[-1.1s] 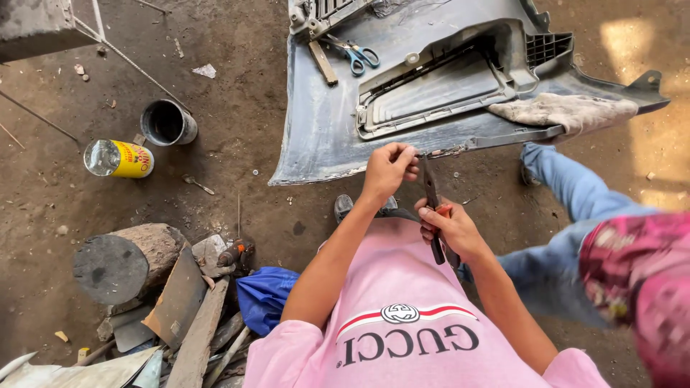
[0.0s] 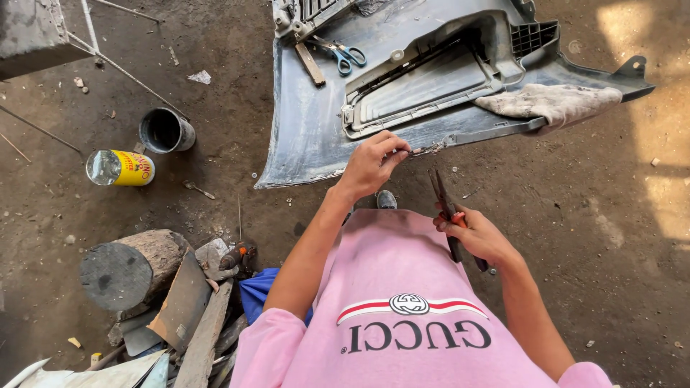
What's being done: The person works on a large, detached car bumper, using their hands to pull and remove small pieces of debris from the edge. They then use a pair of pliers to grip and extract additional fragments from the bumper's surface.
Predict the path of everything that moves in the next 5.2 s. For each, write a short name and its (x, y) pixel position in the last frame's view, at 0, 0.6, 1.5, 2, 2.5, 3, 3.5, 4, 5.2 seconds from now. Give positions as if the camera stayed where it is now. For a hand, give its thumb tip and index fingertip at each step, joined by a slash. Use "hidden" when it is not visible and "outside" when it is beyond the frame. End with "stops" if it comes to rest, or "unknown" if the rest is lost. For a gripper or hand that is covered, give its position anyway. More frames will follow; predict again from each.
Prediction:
long-nose pliers with orange and black handles: (451, 213) (450, 213) (410, 231) (406, 232) (408, 223) (422, 203) (434, 213) (430, 213) (469, 162)
left hand: (405, 154)/(406, 148) (401, 160)/(405, 158) (441, 142)/(448, 138) (450, 136)/(455, 133) (453, 136)/(455, 133) (452, 138)/(460, 133) (410, 222)/(391, 217) (402, 221)/(407, 244) (418, 149)/(422, 147)
right hand: (444, 226)/(438, 220) (445, 228)/(441, 225) (398, 233)/(401, 224) (394, 232)/(399, 222) (395, 221)/(402, 209) (406, 205)/(415, 189) (418, 217)/(429, 202) (415, 221)/(421, 209) (460, 176)/(473, 173)

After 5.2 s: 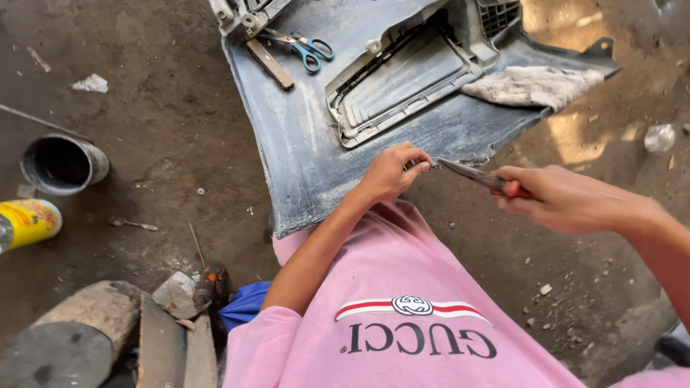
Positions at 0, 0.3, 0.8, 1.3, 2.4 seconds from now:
long-nose pliers with orange and black handles: (502, 186) (536, 96) (492, 76) (496, 84) (506, 73)
left hand: (428, 167)/(429, 163) (441, 161)/(443, 156) (448, 143)/(435, 133) (449, 139)/(436, 130) (443, 132)/(432, 124)
right hand: (500, 203)/(504, 195) (566, 105)/(533, 83) (517, 81)/(511, 66) (516, 77)/(518, 60) (521, 105)/(524, 92)

